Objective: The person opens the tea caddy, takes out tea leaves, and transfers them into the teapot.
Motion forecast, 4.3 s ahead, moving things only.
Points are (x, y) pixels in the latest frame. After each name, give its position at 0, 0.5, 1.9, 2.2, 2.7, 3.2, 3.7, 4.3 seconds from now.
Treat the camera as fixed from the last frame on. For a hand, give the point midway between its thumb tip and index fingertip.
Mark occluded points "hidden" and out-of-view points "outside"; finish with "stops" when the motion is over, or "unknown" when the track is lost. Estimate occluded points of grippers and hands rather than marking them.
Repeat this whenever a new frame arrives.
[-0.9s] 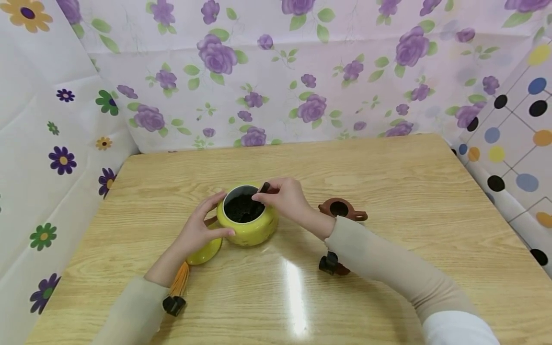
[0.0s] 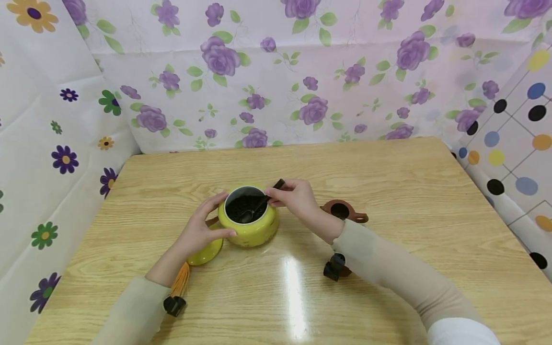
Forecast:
dark wooden tea scoop: (263, 201) (265, 201) (292, 206) (311, 204) (347, 206) (368, 211) (377, 209) (375, 206)
right hand: (263, 191) (269, 189) (303, 193) (323, 193) (358, 198) (377, 204) (385, 201) (379, 198)

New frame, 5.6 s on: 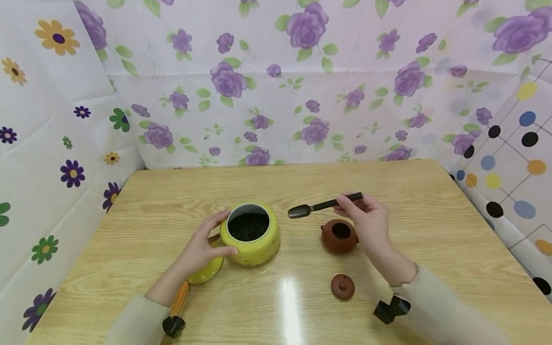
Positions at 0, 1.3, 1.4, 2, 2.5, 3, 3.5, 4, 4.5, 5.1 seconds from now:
dark wooden tea scoop: (325, 205) (264, 220) (263, 220) (266, 218) (267, 222) (269, 220) (271, 217) (278, 213) (288, 207) (313, 206)
right hand: (332, 195) (260, 215) (257, 216) (260, 215) (265, 212) (272, 207) (278, 203) (285, 200) (297, 196) (324, 195)

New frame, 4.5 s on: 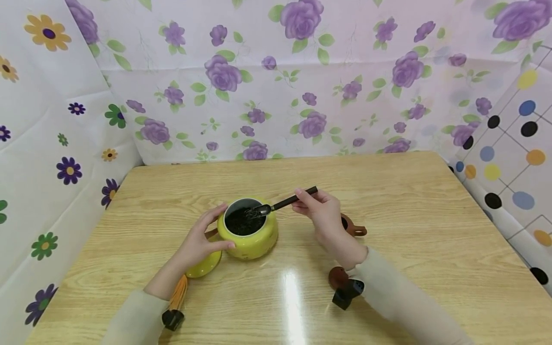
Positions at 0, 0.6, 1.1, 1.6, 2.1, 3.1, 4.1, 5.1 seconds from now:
dark wooden tea scoop: (285, 202) (309, 200) (341, 200) (367, 205) (377, 215) (361, 211) (391, 228) (383, 247)
right hand: (293, 191) (320, 189) (352, 190) (376, 197) (386, 207) (363, 202) (392, 214) (378, 230)

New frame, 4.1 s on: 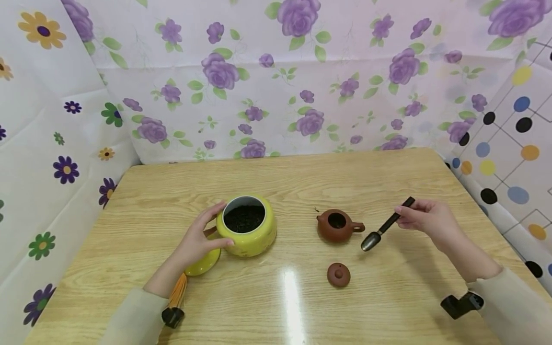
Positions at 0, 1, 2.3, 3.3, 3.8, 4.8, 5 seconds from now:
dark wooden tea scoop: (388, 224) (381, 243) (376, 245) stops
left hand: (229, 220) (229, 220) (227, 219) (272, 204) (304, 210) (324, 216) (325, 216)
right hand: (389, 210) (376, 227) (378, 217) (350, 232) (337, 253) (330, 274) (331, 274)

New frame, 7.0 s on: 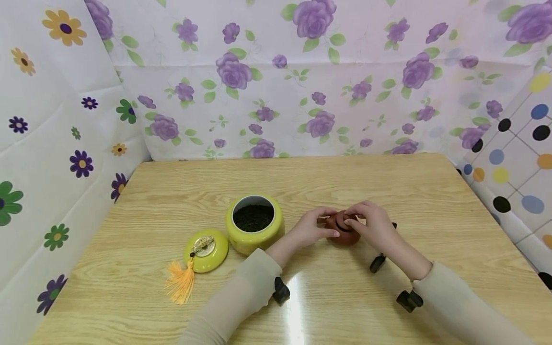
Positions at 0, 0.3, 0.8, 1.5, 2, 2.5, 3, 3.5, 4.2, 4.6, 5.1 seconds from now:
yellow tea caddy lid with orange tassel: (206, 249) (206, 249) (206, 249) (206, 249) (206, 249) (206, 249) (206, 249) (207, 250) (206, 249) (202, 247) (199, 237)
left hand: (334, 220) (334, 220) (334, 220) (324, 210) (274, 203) (231, 211) (213, 226) (211, 237) (208, 238) (201, 234) (195, 224)
right hand: (340, 217) (340, 219) (340, 218) (339, 196) (314, 198) (295, 203) (277, 214) (270, 219) stops

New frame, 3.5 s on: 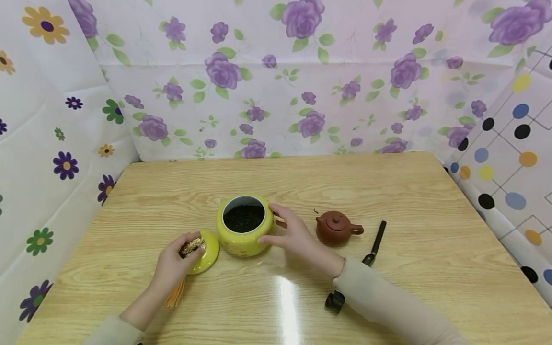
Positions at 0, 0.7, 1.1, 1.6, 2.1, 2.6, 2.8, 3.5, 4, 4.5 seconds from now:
yellow tea caddy lid with orange tassel: (198, 251) (196, 251) (192, 249) (189, 239) (181, 219) (199, 209) (210, 209) (237, 208) (244, 211) (247, 213)
left hand: (201, 238) (198, 239) (192, 236) (185, 226) (177, 207) (196, 197) (208, 196) (237, 196) (243, 200) (246, 202)

